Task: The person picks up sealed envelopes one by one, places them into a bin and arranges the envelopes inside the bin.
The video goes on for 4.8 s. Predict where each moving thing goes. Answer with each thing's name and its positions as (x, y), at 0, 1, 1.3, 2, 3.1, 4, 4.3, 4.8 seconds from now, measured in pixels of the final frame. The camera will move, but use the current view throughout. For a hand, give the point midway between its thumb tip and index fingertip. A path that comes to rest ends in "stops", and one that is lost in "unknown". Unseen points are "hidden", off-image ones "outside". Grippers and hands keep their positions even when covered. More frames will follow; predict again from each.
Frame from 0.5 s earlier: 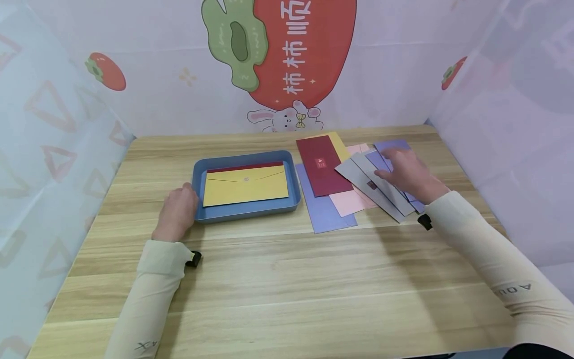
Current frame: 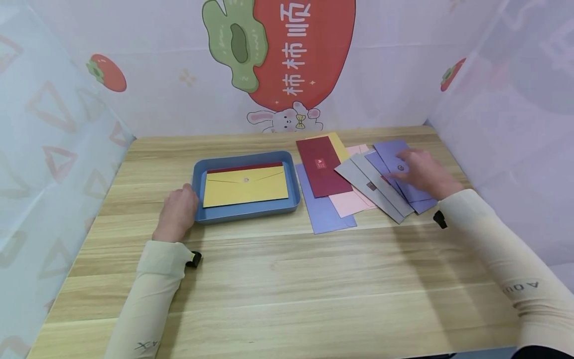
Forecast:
right hand: (391, 166) (419, 171) (422, 169) (420, 171) (417, 177) (410, 167) (407, 166) (399, 166)

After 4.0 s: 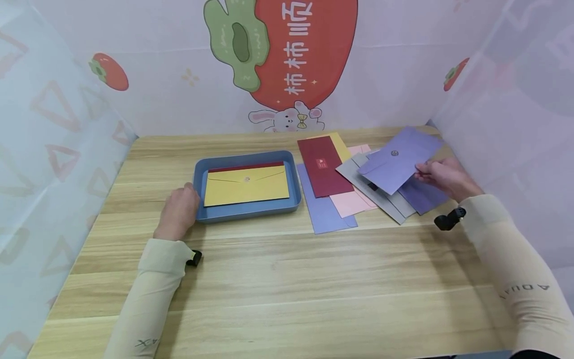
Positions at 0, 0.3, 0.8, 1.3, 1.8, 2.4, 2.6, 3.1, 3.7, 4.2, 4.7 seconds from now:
purple envelope with round seal: (400, 160) (399, 158) (391, 158) (381, 156) (367, 156) (345, 159) (334, 160) (313, 161) (289, 163) (270, 167) (254, 172)
right hand: (412, 167) (409, 166) (401, 166) (388, 166) (371, 169) (346, 171) (337, 173) (313, 173) (287, 177) (266, 180) (249, 182)

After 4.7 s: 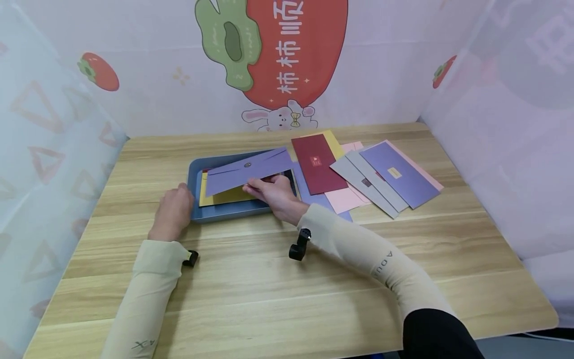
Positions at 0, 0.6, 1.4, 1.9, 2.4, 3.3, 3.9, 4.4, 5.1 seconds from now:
purple envelope with round seal: (248, 171) (240, 180) stops
right hand: (244, 180) (237, 184) (234, 182) (240, 179) (262, 184) (309, 186) (350, 186) (382, 187) (408, 179)

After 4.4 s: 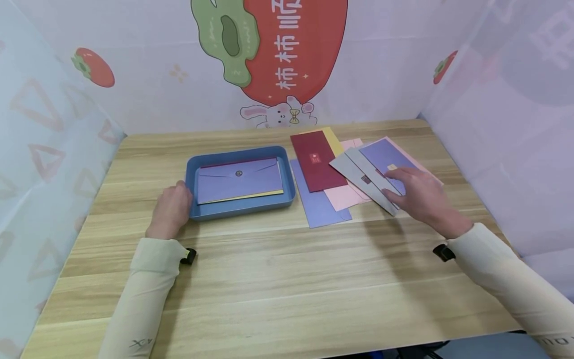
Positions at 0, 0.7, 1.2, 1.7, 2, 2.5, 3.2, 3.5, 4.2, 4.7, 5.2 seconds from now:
purple envelope with gold rectangular seal: (388, 163) (388, 163) (388, 163) (388, 163) (400, 171) (399, 170) (388, 179) (385, 185) (379, 182) stops
right hand: (382, 184) (408, 177) (415, 182) (417, 176) (417, 176) (416, 175) (405, 195) (404, 172) (405, 175) (410, 177) (411, 177)

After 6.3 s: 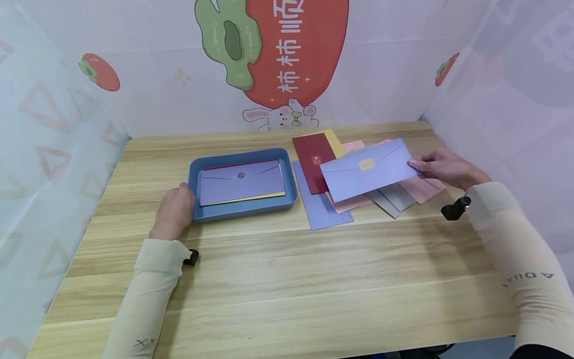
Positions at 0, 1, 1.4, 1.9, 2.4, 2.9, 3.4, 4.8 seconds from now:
purple envelope with gold rectangular seal: (370, 171) (350, 161) (344, 162) (332, 160) (313, 163) (297, 162) (281, 165) (244, 176)
right hand: (407, 167) (389, 159) (382, 159) (370, 160) (351, 162) (332, 160) (316, 160) (274, 172)

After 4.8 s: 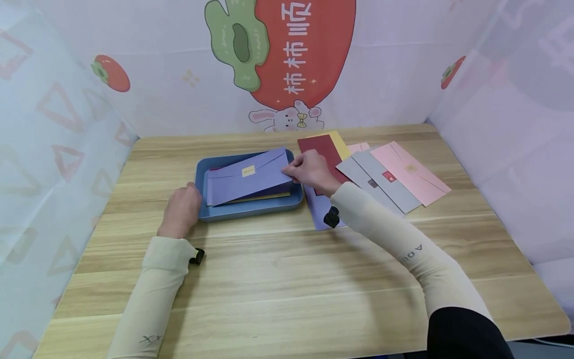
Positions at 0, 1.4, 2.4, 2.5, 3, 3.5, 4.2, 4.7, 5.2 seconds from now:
right hand: (280, 173) (295, 166) (333, 168) (337, 168) (355, 174) (379, 177) (410, 179) (431, 183) (445, 193)

